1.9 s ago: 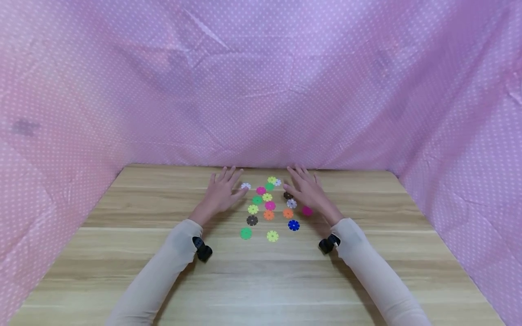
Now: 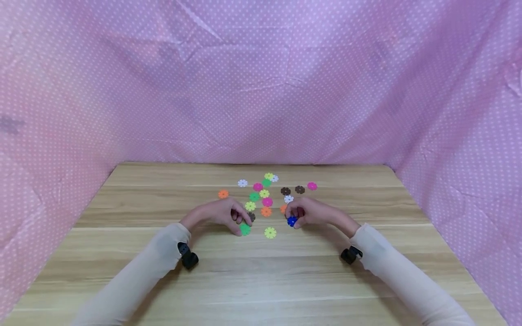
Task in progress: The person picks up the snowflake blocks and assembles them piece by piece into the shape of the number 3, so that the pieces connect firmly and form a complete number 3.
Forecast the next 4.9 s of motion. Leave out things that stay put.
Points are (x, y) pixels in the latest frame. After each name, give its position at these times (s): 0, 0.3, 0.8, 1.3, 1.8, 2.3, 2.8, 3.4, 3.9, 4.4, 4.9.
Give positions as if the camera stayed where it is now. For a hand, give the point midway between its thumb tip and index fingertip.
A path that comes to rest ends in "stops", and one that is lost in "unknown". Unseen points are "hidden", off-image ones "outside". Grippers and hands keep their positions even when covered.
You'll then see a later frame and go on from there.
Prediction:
green snowflake block: (245, 229) (245, 229) (244, 229) (246, 220) (265, 192) (268, 184) stops
blue snowflake block: (292, 221) (292, 221) (293, 221) (293, 216) (284, 189) (279, 181) (278, 182) (277, 183) (275, 184) (274, 186) (272, 188)
left hand: (243, 233) (243, 233) (242, 233) (244, 220) (265, 190) (266, 181) (268, 182) (268, 185) stops
right hand: (289, 225) (289, 225) (291, 226) (289, 218) (281, 188) (279, 180) (278, 183) (277, 183) (277, 186) stops

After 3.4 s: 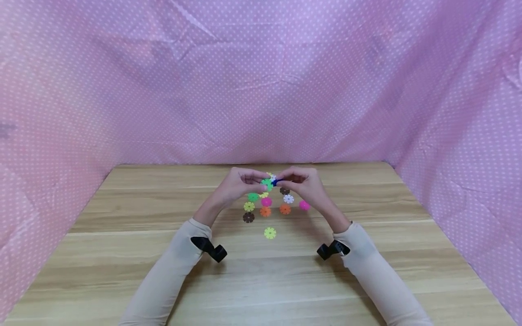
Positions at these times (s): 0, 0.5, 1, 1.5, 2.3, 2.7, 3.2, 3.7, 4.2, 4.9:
green snowflake block: (268, 185) (265, 185) (266, 186) (265, 186) (256, 184) (251, 182) stops
blue snowflake block: (276, 181) (273, 183) (272, 185) (270, 187) (262, 185) (258, 182) stops
yellow snowflake block: (270, 233) (270, 233) (270, 233) (270, 233) (270, 233) (270, 233) (268, 233) (274, 219) (274, 184) (271, 180)
left hand: (266, 184) (263, 183) (264, 184) (263, 185) (254, 182) (249, 178) stops
right hand: (275, 182) (275, 184) (275, 185) (273, 187) (271, 198) (267, 232) (265, 237) (270, 220) (272, 182) (272, 179)

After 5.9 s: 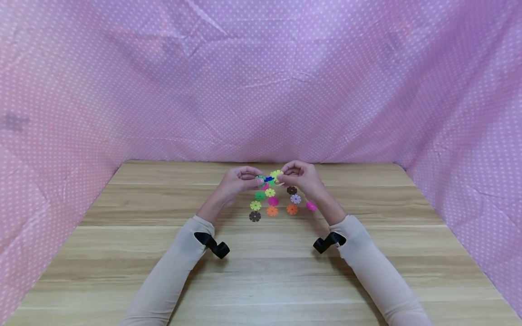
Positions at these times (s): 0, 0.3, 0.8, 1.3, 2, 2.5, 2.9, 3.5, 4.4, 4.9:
green snowflake block: (259, 179) (259, 177) (259, 173) (259, 173) hidden hidden (255, 192) stops
yellow snowflake block: (277, 177) (277, 176) (277, 174) (277, 174) (275, 176) (272, 178) (270, 176) (268, 177) stops
orange snowflake block: (292, 209) (292, 209) (292, 209) (292, 209) (292, 209) (292, 209) (292, 209) (291, 209) (288, 208) (283, 178)
right hand: (278, 176) (277, 174) (277, 172) (277, 174) (275, 175) (276, 181) (285, 199) (287, 212) (286, 209) (282, 178)

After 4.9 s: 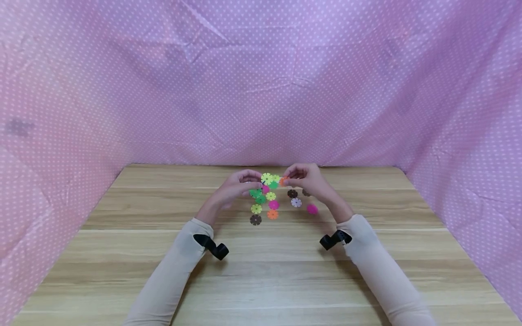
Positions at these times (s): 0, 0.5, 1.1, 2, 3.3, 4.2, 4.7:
yellow snowflake block: (267, 179) (268, 179) (269, 180) (263, 177) (262, 176) (262, 176) (256, 173)
orange snowflake block: (284, 181) (278, 176) (278, 178) (272, 179) (271, 177) (270, 178) (264, 175)
right hand: (282, 181) (279, 177) (276, 178) (271, 178) (271, 179) (268, 180) (272, 198)

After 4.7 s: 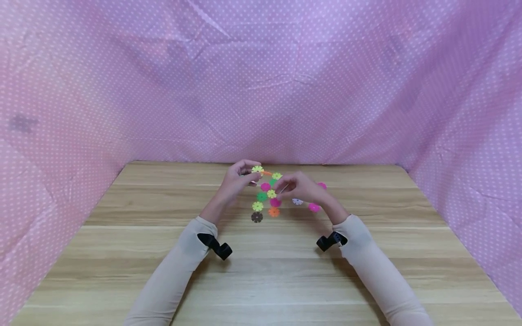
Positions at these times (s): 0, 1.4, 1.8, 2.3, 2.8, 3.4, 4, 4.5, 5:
orange snowflake block: (274, 212) (280, 189) (280, 182) (278, 179) stops
right hand: (274, 196) (277, 187) (280, 179) (279, 176) (278, 177) (277, 177) (277, 178) (279, 176) (278, 173)

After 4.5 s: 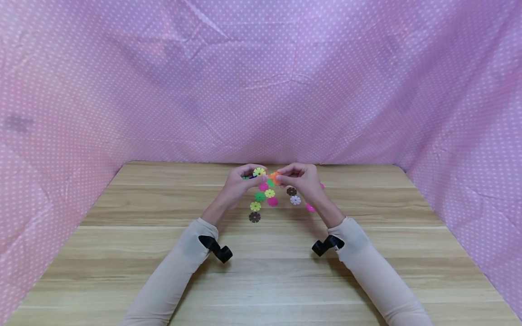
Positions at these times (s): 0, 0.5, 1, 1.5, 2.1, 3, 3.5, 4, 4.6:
green snowflake block: (245, 177) (246, 179) (248, 194) stops
yellow snowflake block: (259, 172) (258, 172) (257, 176) (254, 176) (253, 175) (252, 175) (252, 180) stops
orange snowflake block: (275, 178) (274, 176) (273, 178) (271, 176) (271, 175) (269, 173) (265, 169) stops
pink snowflake block: (310, 208) (310, 208) (310, 208) (310, 208) (310, 208) (300, 196) (281, 176) (273, 170) (272, 168)
left hand: (264, 175) (265, 172) (265, 176) (263, 176) (262, 175) (261, 172) (257, 168) stops
right hand: (276, 176) (275, 173) (273, 175) (293, 193) (308, 209) (298, 199) (279, 175) (273, 171) (272, 170)

